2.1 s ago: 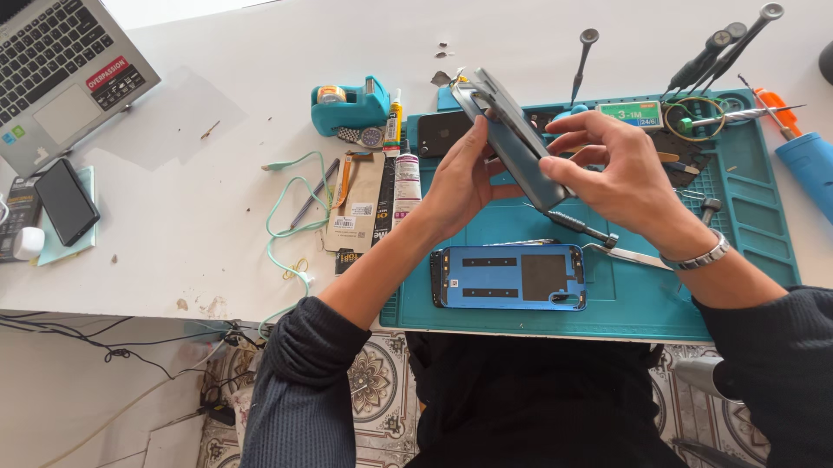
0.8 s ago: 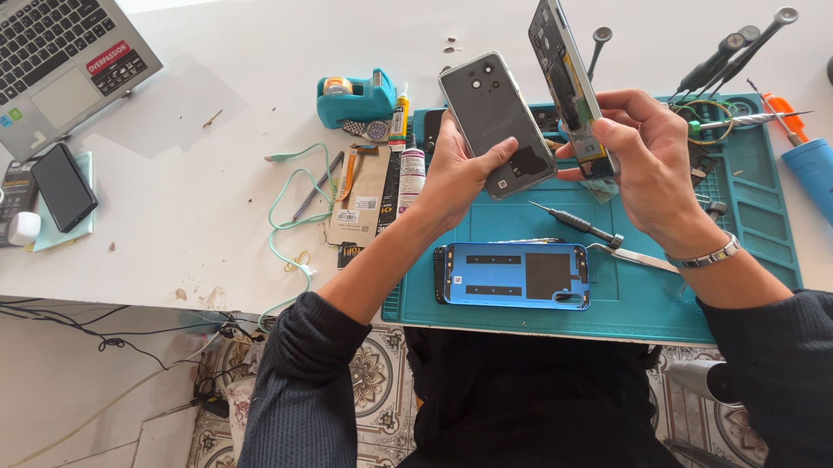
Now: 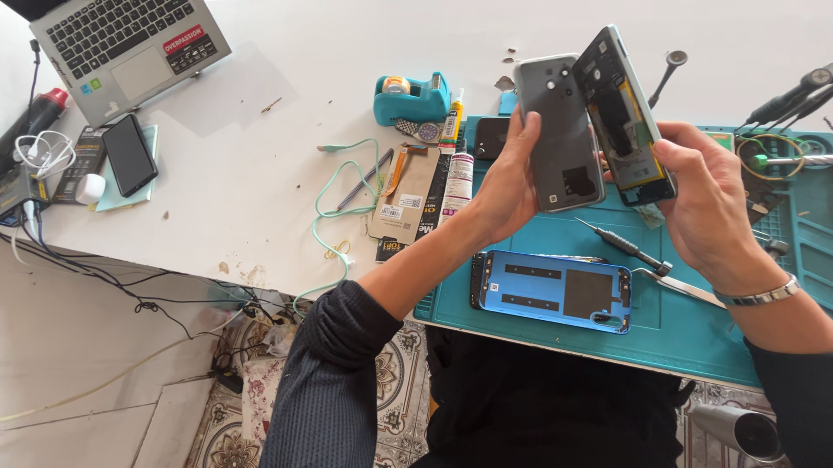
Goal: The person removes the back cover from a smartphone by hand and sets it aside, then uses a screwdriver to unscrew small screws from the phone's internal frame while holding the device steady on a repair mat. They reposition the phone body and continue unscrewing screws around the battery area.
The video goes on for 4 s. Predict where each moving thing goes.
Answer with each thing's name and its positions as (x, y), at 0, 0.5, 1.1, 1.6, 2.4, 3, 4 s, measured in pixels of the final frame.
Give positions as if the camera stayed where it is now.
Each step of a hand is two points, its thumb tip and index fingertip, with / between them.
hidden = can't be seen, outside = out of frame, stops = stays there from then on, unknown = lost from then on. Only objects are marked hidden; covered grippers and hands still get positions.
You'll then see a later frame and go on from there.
grey-blue phone back cover: (557, 134) (563, 145) (564, 151) (575, 155) (569, 155) (545, 146) (538, 148)
silver-edged smartphone with black screen: (622, 117) (610, 123) (619, 137) (624, 132) (609, 138) (556, 140) (546, 144)
left hand: (531, 120)/(553, 105) (549, 128)/(586, 130) (552, 127)/(597, 147) (567, 136)/(604, 155) (570, 142)/(587, 122) (568, 154)/(575, 137) (549, 135)/(557, 124)
right hand: (663, 142)/(633, 130) (658, 145)/(623, 139) (662, 145)/(647, 145) (665, 148)/(650, 137) (644, 161)/(626, 139) (573, 210)/(583, 166) (578, 204)/(588, 151)

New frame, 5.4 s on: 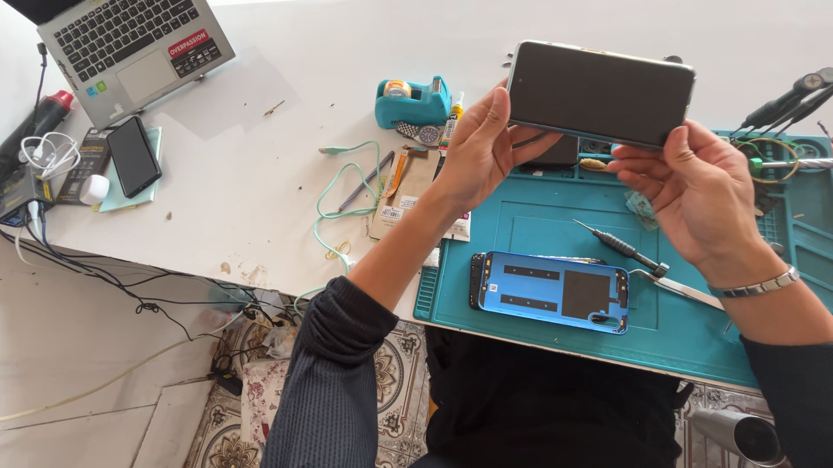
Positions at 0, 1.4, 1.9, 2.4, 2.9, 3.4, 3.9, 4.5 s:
grey-blue phone back cover: hidden hidden hidden hidden hidden (573, 123) (531, 146) (596, 125)
silver-edged smartphone with black screen: (600, 95) (615, 95) (617, 92) (611, 94) (606, 105) (574, 115) (533, 143) (600, 118)
left hand: (496, 92)/(538, 83) (521, 107)/(544, 103) (517, 114)/(535, 106) (511, 112)/(526, 98) (511, 116)/(522, 104) (511, 108)/(542, 115) (466, 99)/(521, 79) (510, 97)/(525, 63)
right hand: (680, 125)/(641, 129) (695, 117)/(667, 114) (689, 121)/(669, 111) (674, 131)/(659, 119) (657, 134)/(652, 126) (634, 162)/(647, 148) (601, 179)/(585, 156) (668, 136)/(668, 123)

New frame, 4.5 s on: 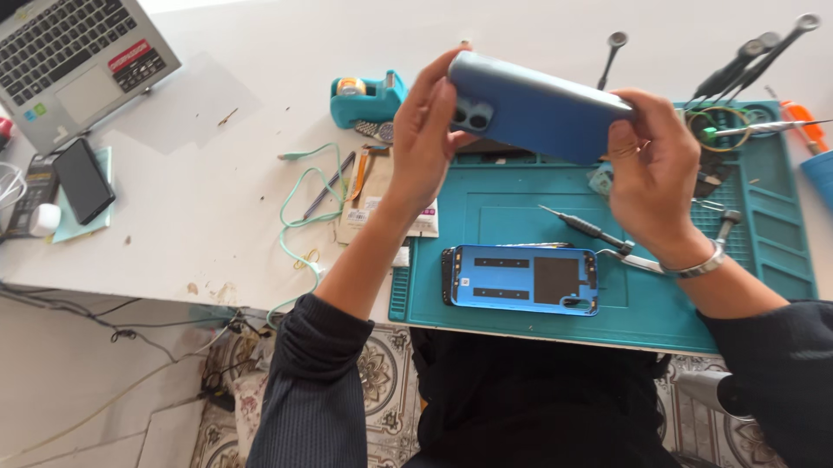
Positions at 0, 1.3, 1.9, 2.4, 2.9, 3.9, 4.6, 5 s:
grey-blue phone back cover: (540, 112) (549, 142) (562, 130) (521, 119) (507, 122) (492, 123) (503, 120) (526, 149)
silver-edged smartphone with black screen: (543, 104) (551, 135) (562, 122) (523, 115) (509, 119) (494, 120) (508, 116) (534, 141)
left hand: (450, 91)/(463, 53) (460, 95)/(482, 95) (503, 142)/(495, 118) (487, 128)/(501, 87) (505, 108)/(524, 89) (511, 105)/(519, 86) (474, 75)/(489, 71) (507, 124)/(504, 115)
right hand: (611, 117)/(611, 104) (634, 126)/(627, 130) (613, 140)/(660, 107) (595, 119)/(612, 121) (549, 160)/(571, 155) (545, 157)/(548, 162) (562, 152)/(568, 143) (547, 164)/(556, 148)

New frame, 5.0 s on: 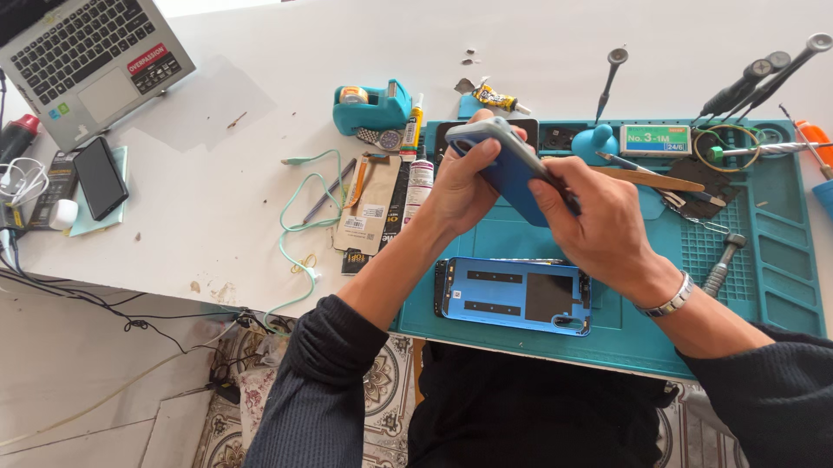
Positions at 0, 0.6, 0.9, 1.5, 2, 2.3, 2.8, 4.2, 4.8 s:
silver-edged smartphone with black screen: (519, 161) (505, 149) (476, 170) (474, 178) (456, 192) (454, 195) (449, 191) (466, 163) (471, 120)
left hand: (492, 143)/(493, 133) (484, 123)/(511, 90) (475, 148)/(507, 79) (485, 122)/(505, 117) (494, 136)/(517, 123) (487, 123)/(510, 124) (481, 122)/(503, 116) (480, 191)/(479, 113) (489, 135)/(458, 74)
right hand: (530, 186)/(541, 169) (532, 175)/(543, 151) (513, 209)/(550, 125) (530, 207)/(540, 122) (533, 212)/(548, 137) (526, 217)/(532, 143) (532, 213)/(539, 137) (581, 152)/(603, 130) (574, 160)/(584, 158)

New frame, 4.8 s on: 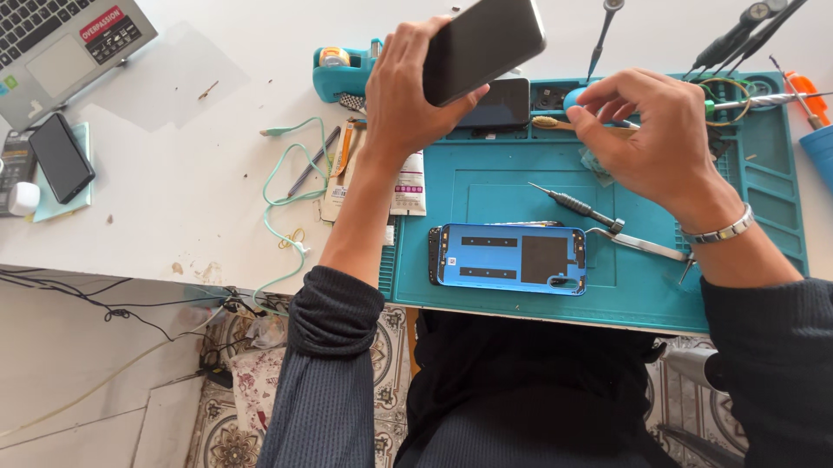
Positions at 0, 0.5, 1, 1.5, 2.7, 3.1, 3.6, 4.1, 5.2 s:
silver-edged smartphone with black screen: (479, 47) (503, 94) (487, 97) (472, 95) stops
bright blue back cover with black pads: (512, 259) (512, 259) (512, 259) (504, 219) (470, 122) (470, 127) (455, 159) stops
black phone body with exposed white battery: hidden hidden hidden (494, 252) (491, 255) (499, 251) (499, 251) (508, 249) (533, 229)
dark precision screwdriver: (577, 207) (577, 207) (577, 207) (577, 207) (577, 207) (577, 207) (577, 207) (619, 190) (692, 220)
grey precision screwdriver: (701, 217) (701, 217) (701, 217) (701, 217) (701, 217) (699, 221) (695, 227) hidden (717, 207)
left hand: (484, 88)/(450, 19) (497, 145)/(480, 67) (482, 154)/(471, 61) (518, 125)/(511, 87) (480, 86)/(463, 80) (488, 84)/(468, 69) (516, 248)/(493, 204) (516, 278)/(504, 217) (540, 270)/(555, 184)
right hand: (574, 110)/(584, 108) (577, 114)/(588, 113) (534, 181)/(545, 162) (527, 244)/(494, 171) (490, 290)/(477, 222) (574, 217)/(586, 168) (684, 210)/(692, 206) (630, 199)/(642, 186) (704, 248)/(719, 225)

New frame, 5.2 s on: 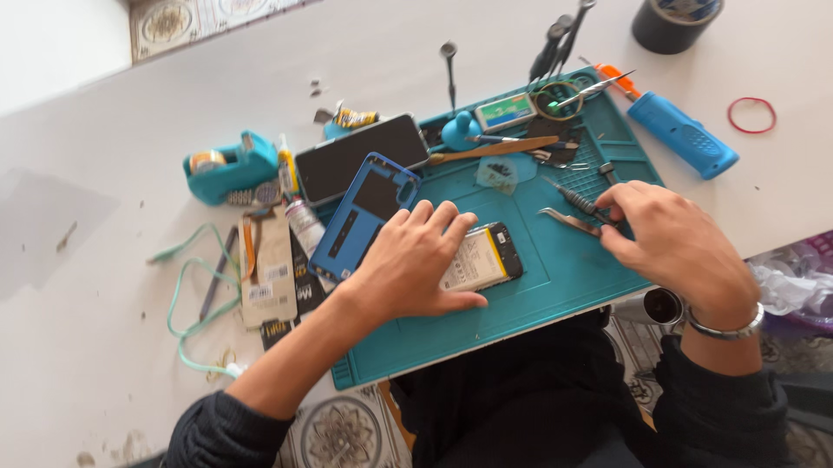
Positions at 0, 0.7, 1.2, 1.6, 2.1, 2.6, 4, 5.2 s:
dark precision screwdriver: (583, 204) (591, 224) (537, 208) (523, 204) (506, 209) (513, 211) (513, 201) (551, 185)
left hand: (482, 301)/(463, 217) (512, 294)/(485, 225) (512, 296)/(481, 226) (511, 297)/(480, 227) (511, 296)/(482, 216) (513, 296)/(483, 221) (514, 296)/(485, 225) (500, 242)/(487, 239)
right hand: (602, 227)/(605, 204) (600, 200)/(627, 184) (527, 214)/(559, 181) (512, 218)/(542, 186) (490, 217)/(519, 188) (497, 217)/(547, 174) (506, 212)/(527, 177) (551, 179)/(605, 149)

